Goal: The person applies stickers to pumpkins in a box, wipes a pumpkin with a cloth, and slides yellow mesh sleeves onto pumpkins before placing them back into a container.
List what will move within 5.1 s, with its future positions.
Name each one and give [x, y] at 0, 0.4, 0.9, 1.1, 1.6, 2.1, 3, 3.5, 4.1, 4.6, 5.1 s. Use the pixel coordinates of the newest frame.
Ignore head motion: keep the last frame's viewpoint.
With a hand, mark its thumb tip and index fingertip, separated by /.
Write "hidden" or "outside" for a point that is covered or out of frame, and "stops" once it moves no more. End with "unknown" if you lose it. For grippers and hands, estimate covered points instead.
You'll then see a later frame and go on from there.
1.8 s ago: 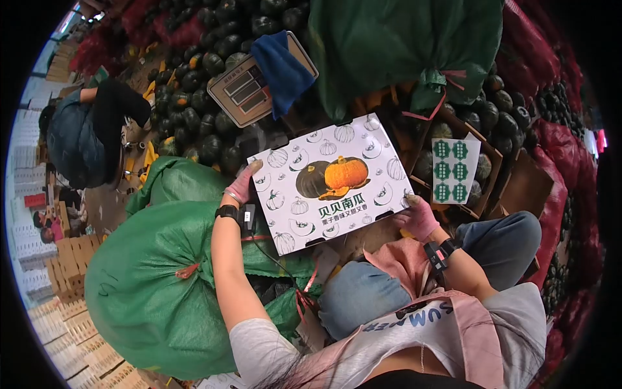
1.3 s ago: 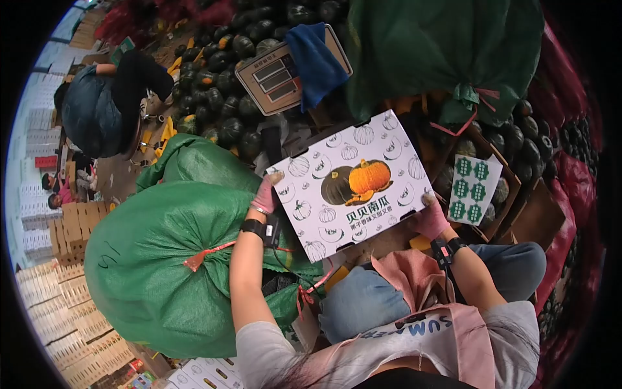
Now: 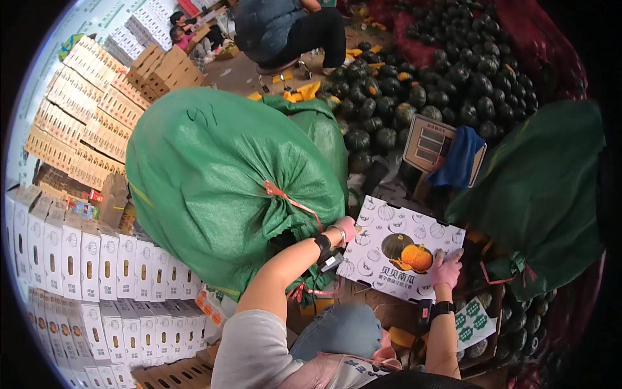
white printed pumpkin gift box: [401, 249] [402, 252] [400, 251] [400, 255] [403, 257] [105, 329] [82, 345] [83, 324] [84, 315] hidden hidden
left hand: [361, 227]/[355, 229] [360, 227]/[356, 230] [363, 225]/[351, 227] [362, 234]/[350, 231] [363, 237]/[356, 220] [138, 309]/[135, 289] [90, 358]/[90, 359] [77, 321]/[80, 323] [103, 313]/[102, 319] [255, 333]/[251, 326] [208, 330]/[209, 301]
right hand: [440, 249]/[463, 246] [435, 253]/[460, 249] [444, 250]/[457, 248] [444, 263]/[451, 257] [451, 284]/[459, 265] unknown

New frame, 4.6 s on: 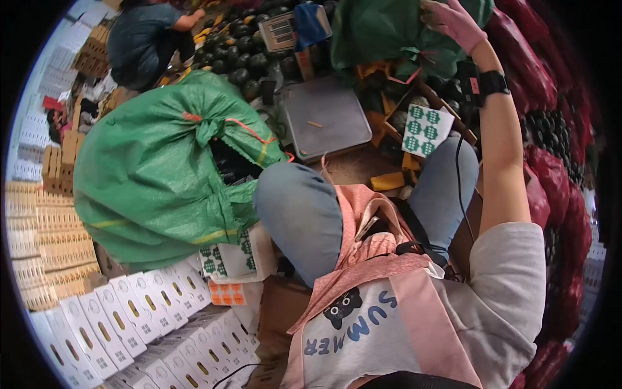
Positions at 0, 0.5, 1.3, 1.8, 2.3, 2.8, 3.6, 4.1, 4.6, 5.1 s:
open brown cardboard box of pumpkins: [426, 119] [426, 119] [430, 129] [421, 122] [332, 118] stops
sheet of green stickers: [427, 131] [427, 131] [474, 149] [466, 132] [384, 91] [463, 133] [434, 138] [434, 138] [438, 136] [373, 64]
left hand: [264, 258]/[259, 259] [184, 204]/[173, 179] [394, 110]/[393, 108] [388, 110]/[389, 105] [291, 125]/[293, 126] [255, 126]/[251, 127] [284, 128]/[275, 121] [309, 119]/[303, 98] [347, 114]/[346, 92] [347, 113]/[345, 92]
right hand: [427, 2]/outside [510, 93]/[504, 94] [479, 162]/[474, 160] [472, 147]/[470, 146] [397, 105]/[396, 103] [461, 141]/[452, 140] [395, 135]/[395, 135] [396, 136]/[396, 140] [425, 141]/[437, 134] [327, 53]/[336, 38]

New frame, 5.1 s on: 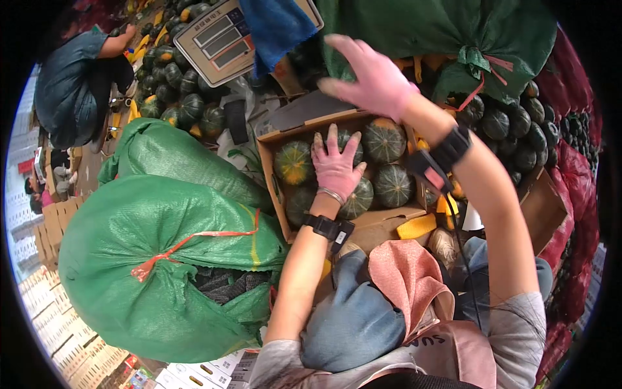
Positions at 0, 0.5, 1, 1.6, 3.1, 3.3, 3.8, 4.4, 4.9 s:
blue cloth: [276, 29] [280, 22] [483, 165] [383, 134] [400, 143] [380, 139] [397, 192] [413, 165] [366, 186]
green pumpkin with orange patch: [384, 140] [384, 140] [384, 140] hidden [397, 161] [380, 167] [368, 144] [362, 171] [333, 150]
left hand: [363, 162]/[358, 131] [364, 162]/[358, 131] [364, 160]/[356, 131] [361, 161]/[350, 127] [396, 166]/[391, 139] [391, 170]/[379, 144] [366, 158]/[353, 127] [360, 183]/[336, 135] [334, 159]/[297, 124]
right hand: [328, 84]/[339, 40] outside [513, 219]/[512, 166] [378, 130]/[372, 120] [381, 176]/[394, 153] [364, 166]/[379, 141] [381, 195]/[406, 164] [380, 180]/[399, 144] [345, 191]/[371, 170]

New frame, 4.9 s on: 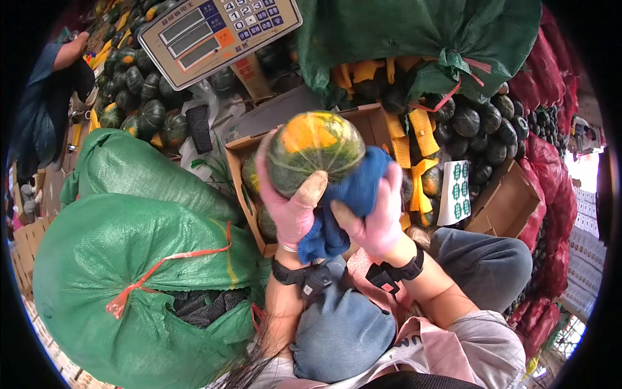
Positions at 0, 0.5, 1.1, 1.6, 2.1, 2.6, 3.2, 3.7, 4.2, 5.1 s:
blue cloth: [352, 194] [352, 200] [393, 185] [378, 181] [371, 182] [401, 217] [356, 172] [364, 227] [395, 205] [310, 183]
green pumpkin with orange patch: [316, 158] [319, 165] [332, 166] [329, 164] [337, 170] [368, 171] [358, 142] stops
green pumpkin with yellow patch: [253, 173] [253, 173] [253, 173] [253, 173] [253, 173] [253, 173] [253, 173] [268, 167] stops
left hand: [322, 169]/[276, 130] [323, 173]/[279, 143] [324, 178]/[293, 148] [350, 195]/[298, 141] [362, 201]/[329, 149] [381, 197]/[351, 141] [336, 189]/[332, 168] [286, 179]/[273, 141] [335, 167]/[330, 133] [237, 185]/[231, 173]
right hand: [331, 202]/[359, 177] [338, 203]/[359, 188] [362, 158]/[351, 133] [373, 139]/[363, 131] [339, 199]/[354, 184] [384, 182]/[380, 175] [339, 153]/[345, 137] [343, 218]/[339, 211] [390, 184]/[391, 173] [251, 187]/[247, 177]

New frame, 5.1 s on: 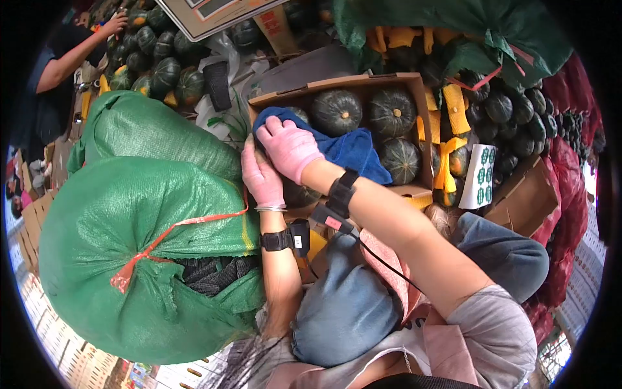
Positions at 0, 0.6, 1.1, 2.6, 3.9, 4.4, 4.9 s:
blue cloth: [335, 148] [346, 146] [398, 114] [351, 179] [303, 8] stops
yellow foam mesh sleeve: hidden hidden hidden hidden [451, 98] [397, 178] [359, 161]
left hand: [257, 145]/[252, 131] [260, 145]/[253, 130] [259, 146]/[254, 131] [260, 147]/[254, 131] [320, 159]/[311, 141] [410, 208]/[390, 175] [349, 180]/[352, 162]
right hand: [273, 148]/[269, 136] [284, 155]/[281, 143] [346, 98]/[357, 86] [319, 179]/[319, 168] [426, 105]/[427, 90] [410, 174]/[408, 182] [390, 169]/[387, 146]

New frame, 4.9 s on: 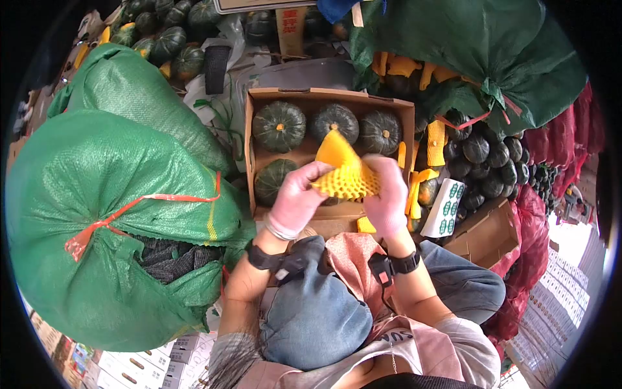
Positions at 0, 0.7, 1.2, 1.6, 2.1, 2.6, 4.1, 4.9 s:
green pumpkin with yellow patch: [279, 126] [279, 126] [279, 126] [279, 126] [279, 126] [279, 126] [290, 121] [386, 127]
green pumpkin with small orange spot: [334, 124] [334, 124] [334, 124] [334, 124] [353, 182] [386, 122] stops
yellow foam mesh sleeve: [343, 170] [362, 198] [367, 170] [368, 144] [371, 173] [404, 121] stops
yellow foam mesh sleeve: hidden hidden hidden hidden hidden hidden [409, 150] [395, 170]
left hand: [330, 187]/[337, 169] [345, 217]/[345, 203] [328, 162]/[326, 160] [332, 125]/[327, 114] [325, 150]/[318, 149] [324, 163]/[321, 143] [297, 148]/[302, 103] [399, 202]/[391, 175]
right hand: [370, 184]/[372, 161] [351, 199]/[354, 192] [382, 156]/[376, 151] [370, 137]/[365, 135] [373, 156]/[375, 157] [380, 173]/[388, 162] [403, 156]/[406, 151] [405, 192]/[400, 185]

